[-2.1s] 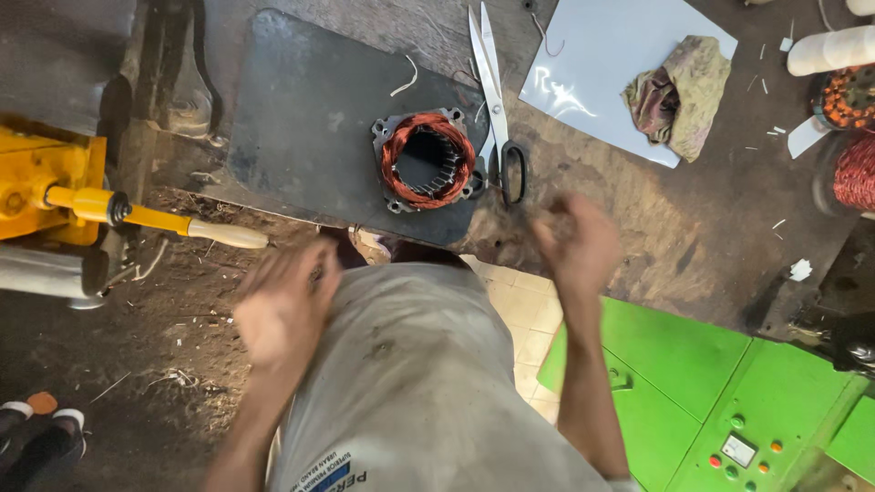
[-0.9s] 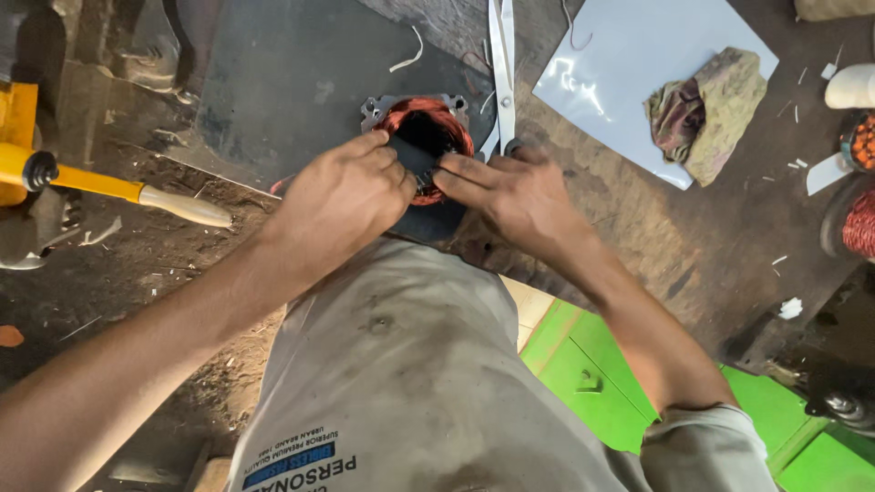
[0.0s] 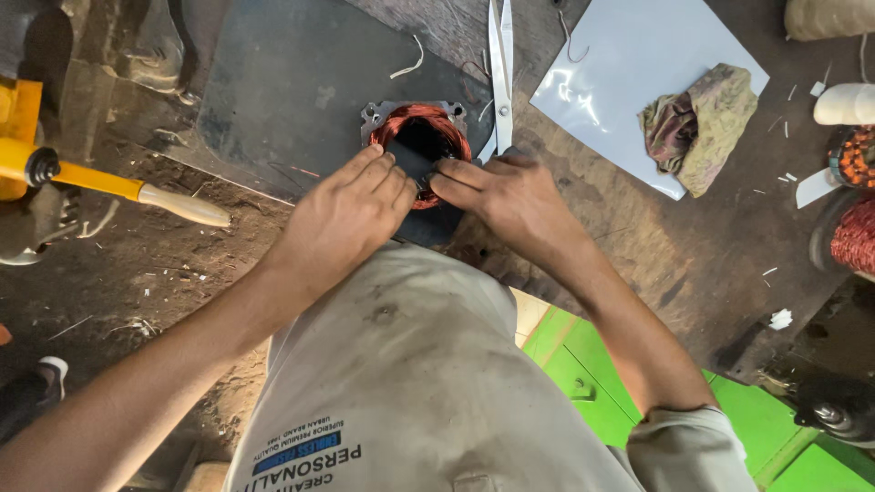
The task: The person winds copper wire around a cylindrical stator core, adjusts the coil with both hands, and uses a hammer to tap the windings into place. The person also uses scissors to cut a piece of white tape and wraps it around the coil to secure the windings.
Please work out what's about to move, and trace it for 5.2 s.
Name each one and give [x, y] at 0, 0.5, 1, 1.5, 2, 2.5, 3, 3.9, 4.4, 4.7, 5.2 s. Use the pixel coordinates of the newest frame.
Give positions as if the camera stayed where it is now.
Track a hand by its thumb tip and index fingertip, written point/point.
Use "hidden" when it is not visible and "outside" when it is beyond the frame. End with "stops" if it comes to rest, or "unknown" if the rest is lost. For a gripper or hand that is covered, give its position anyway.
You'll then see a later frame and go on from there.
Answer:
stator core with copper windings: [420, 153] [428, 152] [427, 154] [425, 152] [425, 155] [426, 134] [432, 151] [436, 170] stops
left hand: [392, 206]/[404, 175] [409, 143]/[375, 125] [406, 148]/[394, 133] [410, 217]/[413, 182] [418, 216]/[416, 188] [412, 223]/[421, 197] [416, 220]/[413, 189] [225, 369]/[205, 397] [356, 176]/[361, 135] [336, 204]/[342, 168] [240, 293]/[266, 269]
right hand: [465, 216]/[441, 185] [448, 137]/[463, 125] [448, 139]/[461, 126] [438, 212]/[434, 178] [436, 215]/[440, 186] [453, 215]/[438, 193] [447, 210]/[452, 174] [688, 258]/[697, 248] [605, 234]/[631, 180] [494, 194]/[495, 178] [743, 268]/[749, 254]

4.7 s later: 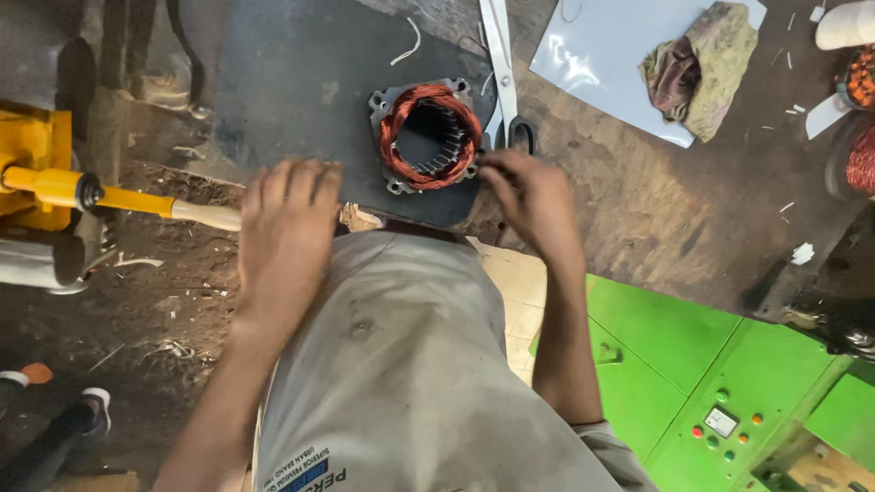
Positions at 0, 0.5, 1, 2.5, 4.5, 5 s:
stator core with copper windings: [429, 137] [429, 137] [429, 137] [275, 140] [246, 123] [246, 123]
left hand: [330, 204]/[331, 168] [249, 302]/[270, 276] [140, 324]/[118, 252] [243, 112]/[260, 57] [237, 137]/[237, 124] [265, 170]/[278, 134]
right hand: [485, 172]/[484, 156] [752, 211]/[757, 195] [427, 257]/[431, 229] [277, 287]/[259, 269] outside outside

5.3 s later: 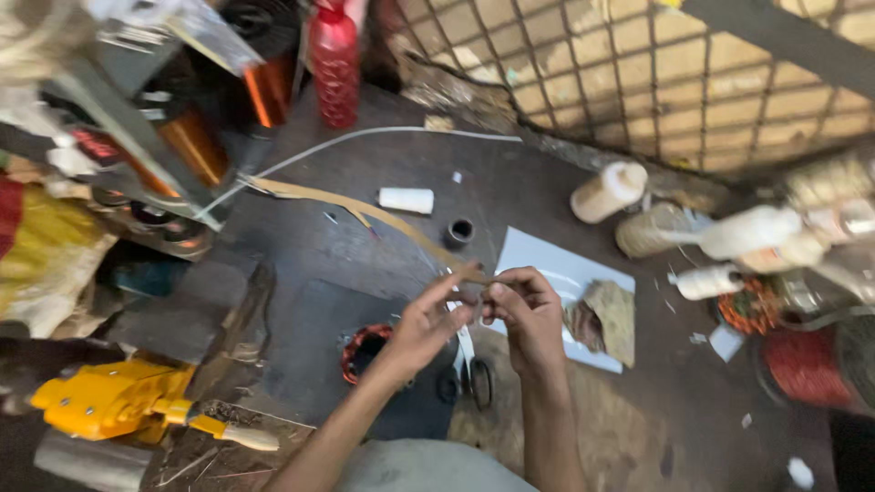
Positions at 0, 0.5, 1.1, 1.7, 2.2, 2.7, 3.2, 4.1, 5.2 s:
stator core with copper windings: [372, 355] [372, 355] [372, 355] [372, 355] [372, 355] [372, 355] [416, 354] [431, 354] [431, 346]
black-handled scissors: [465, 346] [500, 338] [513, 376] [498, 366] [537, 381] [511, 309] stops
long brown insulation strip: [383, 216] [451, 289] [444, 277] [459, 285] [388, 288] [481, 359] [497, 343] [482, 348] [479, 348]
left hand: [468, 311]/[475, 280] [490, 310]/[493, 297] [497, 290]/[496, 278] [511, 300]/[511, 288] [455, 293]/[454, 277] [452, 378]/[456, 359] [409, 362]/[401, 344] [426, 361]/[418, 347] [430, 356]/[419, 334]
right hand: [495, 283]/[497, 278] [491, 389]/[510, 354] [484, 433]/[494, 398] [454, 428]/[474, 383] [514, 437]/[550, 382] [596, 386]/[579, 365] [471, 336]/[461, 327] [467, 348]/[459, 333] [469, 348]/[461, 337]

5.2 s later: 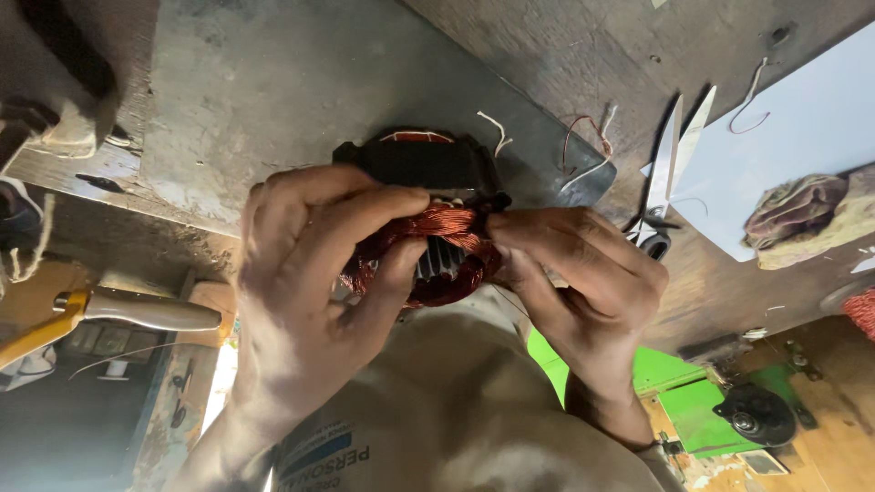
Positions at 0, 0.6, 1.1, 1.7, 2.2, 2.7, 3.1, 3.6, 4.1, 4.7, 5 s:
stator core with copper windings: [424, 225] [442, 217] [453, 189] [449, 176] [433, 194] [412, 188] [393, 267] [360, 313] [346, 336] [359, 298] [355, 313]
long brown insulation strip: [526, 239] [618, 205] [524, 226] [620, 217] [638, 200] [644, 183] hidden hidden hidden hidden hidden
left hand: [413, 244]/[406, 193] [420, 252]/[425, 179] [435, 241]/[435, 191] [437, 226]/[441, 187] [424, 258]/[435, 181] [425, 220]/[424, 144] [391, 219]/[407, 175] [345, 198]/[369, 192] [339, 270]/[309, 261] [342, 208]/[307, 219] [333, 232]/[313, 240]
right hand: [507, 245]/[507, 222] [496, 275]/[517, 256] [482, 277]/[515, 252] [488, 276]/[508, 245] [496, 284]/[495, 249] [491, 238]/[492, 215] [500, 221]/[488, 221] [469, 244]/[433, 251] [479, 232]/[426, 242] [501, 220]/[444, 217] [490, 225]/[431, 228]

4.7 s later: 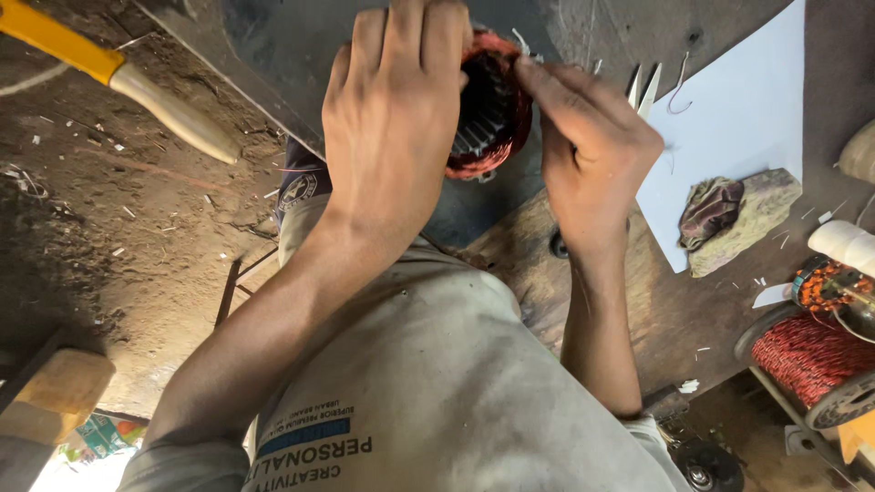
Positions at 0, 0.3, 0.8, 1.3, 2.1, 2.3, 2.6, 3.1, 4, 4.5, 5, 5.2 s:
stator core with copper windings: [474, 104] [481, 98] [481, 102] [469, 93] [468, 64] [469, 66] [473, 63] [450, 83] [470, 70] [429, 50] [409, 9] [411, 28]
long brown insulation strip: hidden hidden hidden [568, 114] [555, 110] [558, 124] [646, 172] [602, 77] outside outside outside outside
left hand: [449, 65]/[447, 38] [446, 72]/[452, 48] [465, 93]/[497, 49] [473, 68]/[487, 41] [520, 31]/[507, 29] [505, 36]/[502, 37] [502, 39]/[507, 31] [464, 80]/[492, 46] [411, 11]/outside [401, 39]/outside [384, 19]/outside [386, 25]/outside
right hand: [554, 101]/[533, 66] [550, 97]/[528, 64] [544, 95]/[529, 58] [536, 91]/[543, 60] [527, 84]/[535, 54] [526, 83]/[537, 48] [537, 89]/[549, 52] [420, 212]/[456, 186] [566, 150]/[562, 153] [492, 3]/outside [482, 37]/outside [486, 45]/outside

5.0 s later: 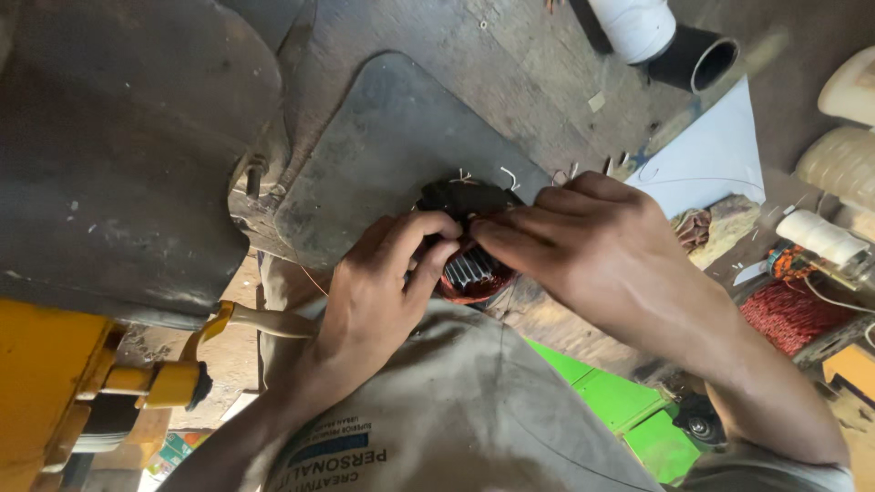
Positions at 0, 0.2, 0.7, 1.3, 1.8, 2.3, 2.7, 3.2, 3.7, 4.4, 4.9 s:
stator core with copper windings: [470, 243] [471, 251] [483, 249] [495, 250] [501, 248] [512, 237] [505, 236] [502, 228] [529, 239] [508, 278] [493, 278]
long brown insulation strip: [663, 144] [644, 175] [642, 209] [655, 211] [649, 213] [634, 241] [652, 229] [613, 231] [568, 220] hidden hidden
left hand: [449, 245]/[442, 226] [449, 245]/[445, 228] [459, 239]/[458, 236] [486, 237]/[491, 222] [498, 234]/[491, 222] [491, 264]/[520, 215] [495, 258]/[525, 222] [493, 252]/[521, 218] [522, 229]/[528, 211] [506, 241]/[498, 213] [477, 246]/[463, 177]
right hand: [530, 263]/[488, 225] [530, 258]/[492, 228] [536, 251]/[520, 230] [535, 239]/[541, 220] [531, 241]/[539, 220] [519, 271]/[549, 266] [512, 257]/[542, 238] [507, 252]/[531, 238] [547, 253]/[553, 225] [565, 273]/[548, 253] unknown

